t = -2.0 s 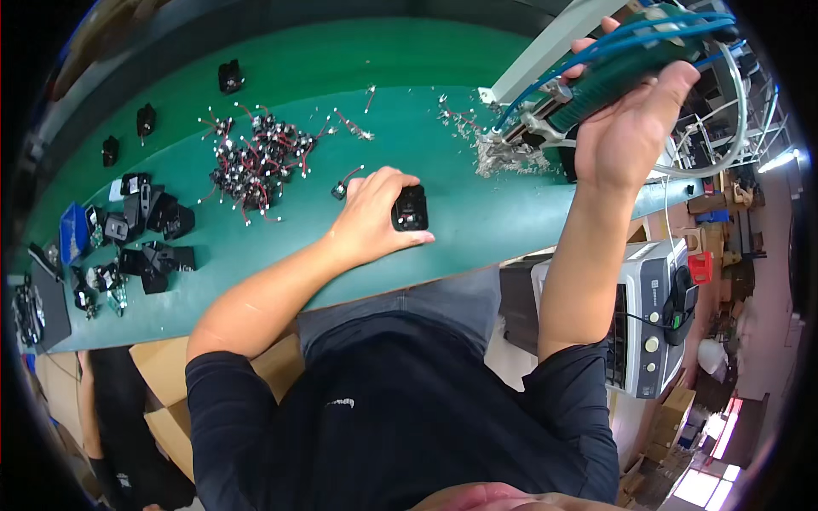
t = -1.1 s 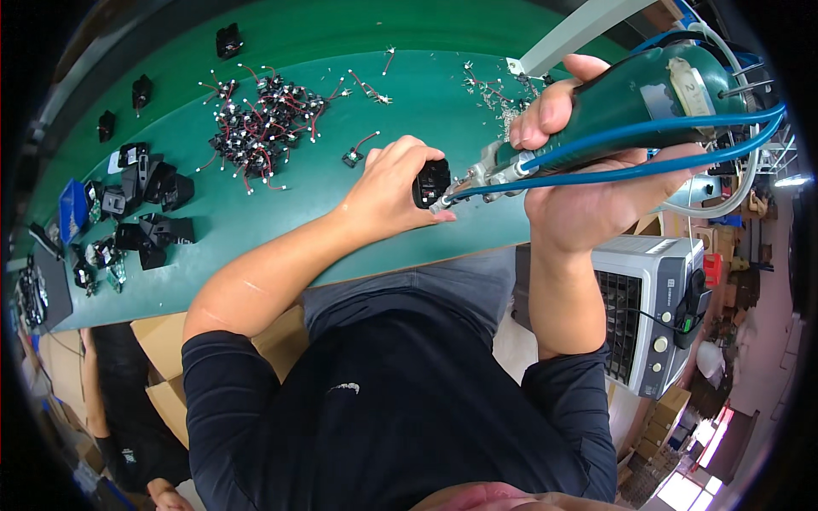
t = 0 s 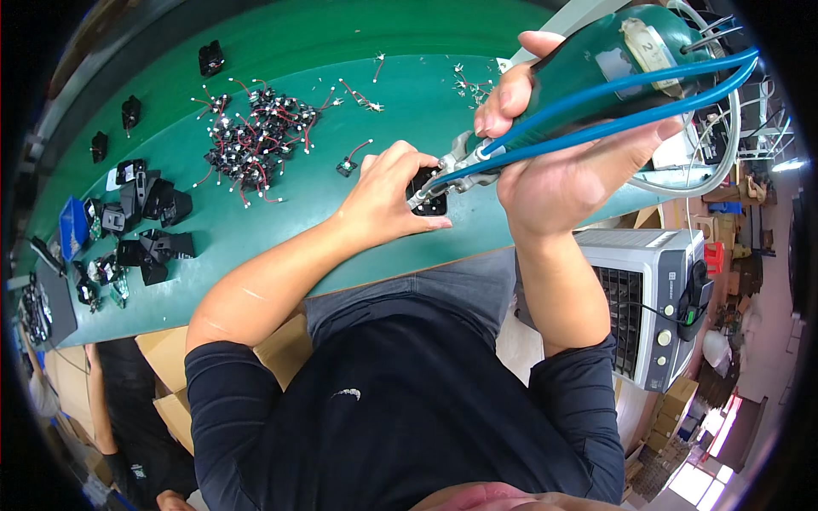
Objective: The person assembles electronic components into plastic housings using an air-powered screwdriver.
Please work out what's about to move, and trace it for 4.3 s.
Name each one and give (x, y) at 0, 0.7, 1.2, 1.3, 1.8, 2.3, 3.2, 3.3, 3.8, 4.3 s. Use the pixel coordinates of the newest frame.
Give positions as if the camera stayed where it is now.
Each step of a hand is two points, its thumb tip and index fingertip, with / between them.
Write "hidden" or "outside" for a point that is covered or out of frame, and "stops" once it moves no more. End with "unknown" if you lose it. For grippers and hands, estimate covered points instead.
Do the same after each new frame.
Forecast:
green pneumatic screwdriver: (588, 87) (684, 76) (658, 98) (665, 83) (609, 2) stops
black plastic housing: (428, 192) (428, 184) (304, 52) (281, 32) (228, 60) stops
black plastic housing: hidden hidden hidden hidden (172, 247) (245, 221) (411, 182) (411, 179) (405, 169) (408, 179)
small black component with red wire: (346, 166) (346, 166) (346, 166) (346, 166) (383, 183) (420, 201) (417, 184) (415, 184) stops
left hand: (442, 228)/(437, 162) (436, 222)/(436, 148) (301, 61)/(282, 23) (292, 48)/(277, 1) (187, 242)/(148, 216) (299, 244)/(315, 203) (407, 207)/(407, 150) (402, 206)/(406, 147) (402, 209)/(404, 128) (406, 207)/(413, 143)

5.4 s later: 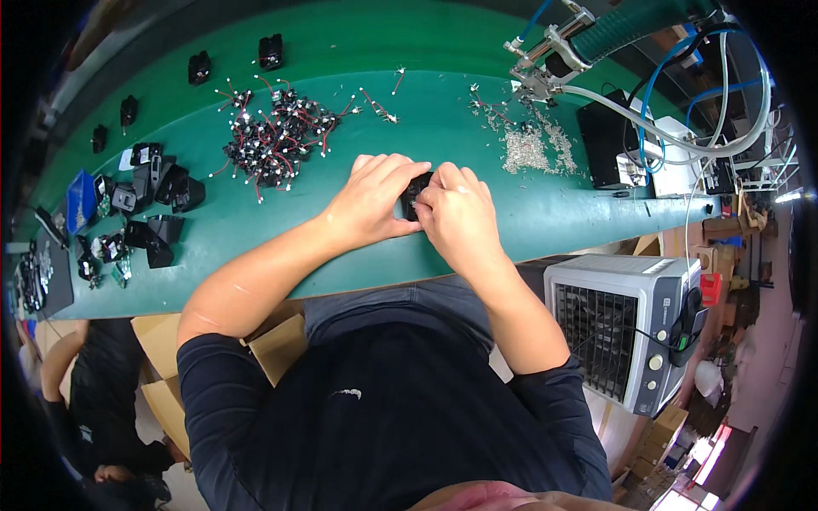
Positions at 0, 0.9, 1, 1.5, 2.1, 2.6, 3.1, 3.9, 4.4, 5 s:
green pneumatic screwdriver: (613, 31) (642, 137) (618, 136) (600, 137) (627, 122) (582, 121) (579, 122) (705, 119) (674, 104) (648, 102)
black plastic housing: (415, 195) (420, 206) (419, 205) (420, 204) (424, 209) (422, 209) (404, 170) (375, 110) (277, 51) (277, 51)
left hand: (414, 225)/(427, 167) (425, 241)/(429, 176) stops
right hand: (421, 209)/(426, 206) (735, 219)/(613, 48) (711, 214)/(577, 61) (676, 205)/(549, 87) (731, 200)/(592, 40) (669, 179)/(530, 62) (666, 181)/(525, 65) (784, 174)/(701, 41) (662, 165)/(679, 112) (337, 148)/(333, 118)

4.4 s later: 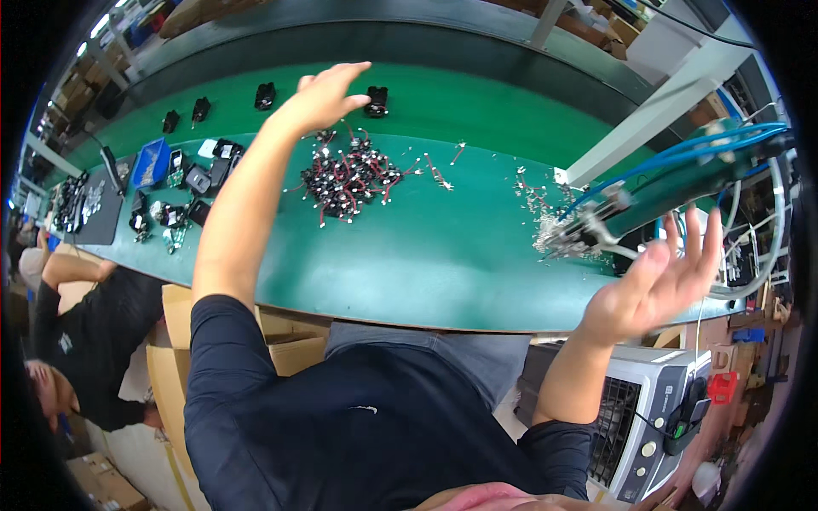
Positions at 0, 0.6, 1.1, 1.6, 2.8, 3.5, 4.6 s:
green pneumatic screwdriver: (671, 189) (646, 188) stops
black plastic housing: (259, 198) (255, 200) (315, 215) (459, 251) (466, 261) (466, 273) (464, 277)
small black component with red wire: hidden (398, 195) (445, 235) (503, 300) (487, 289) (462, 283) (458, 281)
left hand: (354, 105)/(359, 68) (261, 222)/(264, 172) (333, 234)/(332, 195) (466, 261)/(479, 230) (463, 296)/(481, 233) (459, 302)/(487, 249) (457, 299)/(479, 256)
right hand: (652, 242)/(677, 196) (395, 202)/(396, 175) (431, 241)/(441, 224) (492, 301)/(505, 289) (493, 298)/(499, 290) (467, 294)/(471, 286) (463, 292)/(466, 286)

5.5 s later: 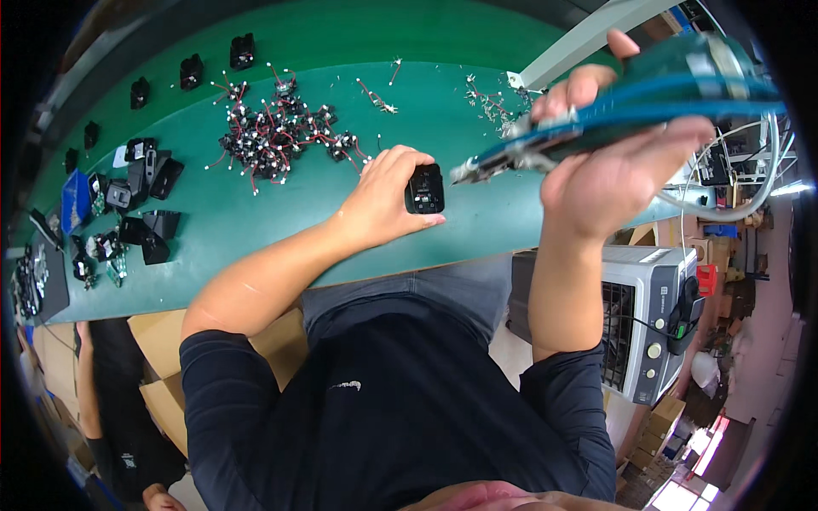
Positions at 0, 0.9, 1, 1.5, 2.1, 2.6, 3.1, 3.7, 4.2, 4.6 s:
green pneumatic screwdriver: (620, 109) (588, 117) (633, 124) (580, 104) (596, 84) (646, 81) (645, 70) (639, 62) stops
black plastic housing: (424, 189) (424, 191) (425, 194) (427, 196) (426, 201) (291, 26) (245, 47) stops
black plastic housing: hidden hidden hidden hidden (162, 178) (162, 178) (162, 178) (167, 173) (170, 172) (222, 194)
left hand: (435, 223)/(429, 162) (437, 226)/(431, 165) (436, 226)/(431, 167) (437, 230)/(434, 169) (433, 231)/(432, 172) (292, 50)/(286, 9) (172, 94)/(172, 49) (171, 176)/(169, 147) (175, 173)/(176, 153) (232, 171)/(244, 142)
right hand: (715, 149)/(601, 38) (658, 180)/(541, 77) (710, 177)/(592, 50) (644, 155)/(527, 60) (690, 143)/(570, 30) (710, 89)/(644, 26) (707, 84)/(648, 21) (440, 151)/(452, 121) (400, 129)/(394, 117) (374, 150)/(357, 128)

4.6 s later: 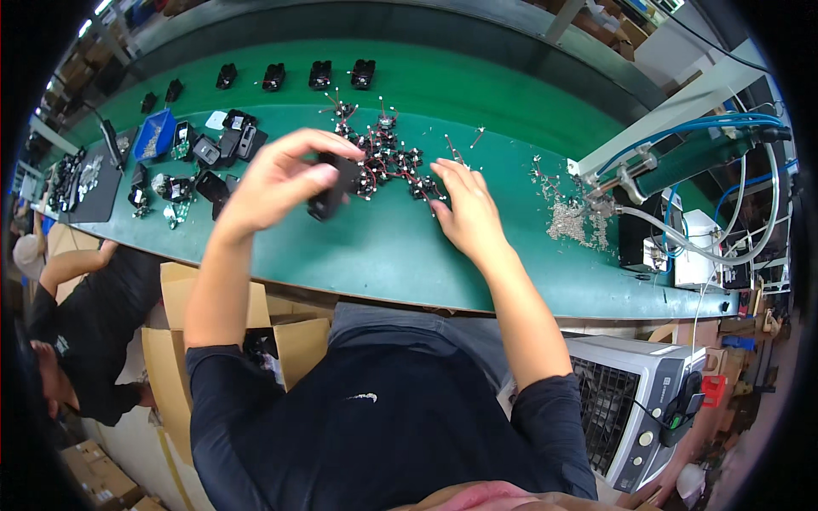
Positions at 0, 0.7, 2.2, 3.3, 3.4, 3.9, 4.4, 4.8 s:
black plastic housing: (331, 185) (426, 225) (474, 236) stops
small black component with red wire: (426, 189) (484, 239) (495, 255) (477, 240) stops
left hand: (334, 173)/(350, 154) (438, 212)/(441, 206) (473, 262)/(492, 208) (469, 262)/(486, 207) (469, 260)/(484, 205) (468, 262)/(487, 208) stops
right hand: (444, 200)/(436, 176) (475, 245)/(475, 230) (499, 265)/(504, 258) (481, 257)/(487, 254) (480, 258)/(488, 255) (481, 258)/(487, 256) stops

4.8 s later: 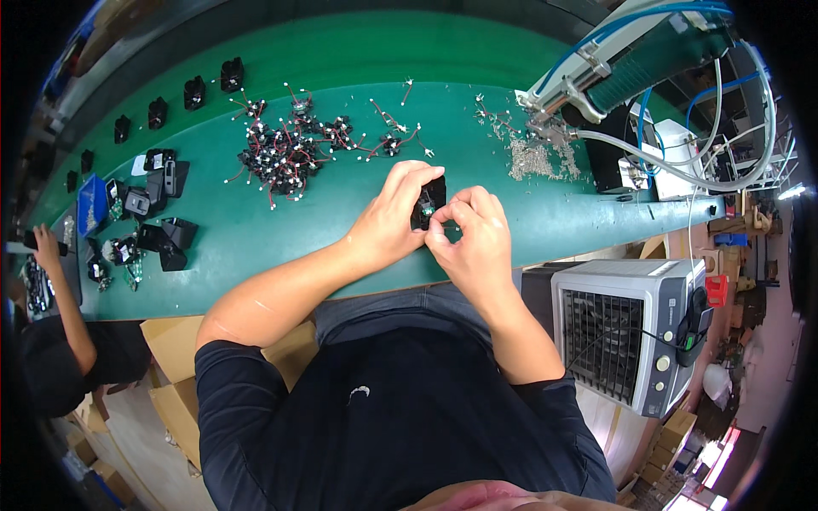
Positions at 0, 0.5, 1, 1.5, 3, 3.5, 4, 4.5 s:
green pneumatic screwdriver: (626, 77) (626, 77) (626, 77) (626, 77) (597, 140) (587, 138) (588, 115) (577, 127)
left hand: (426, 227)/(440, 170) (430, 223)/(439, 166) (431, 223)/(435, 161) (428, 224)/(439, 166) (438, 242)/(426, 218) (439, 241)/(428, 217) (442, 246)/(442, 176) (443, 250)/(444, 188)
right hand: (438, 224)/(444, 223) (441, 225)/(446, 220) (442, 222)/(447, 218) (439, 222)/(443, 216) (663, 203)/(543, 87) (654, 190)/(540, 95) (685, 196)/(543, 61) (640, 188)/(522, 90)

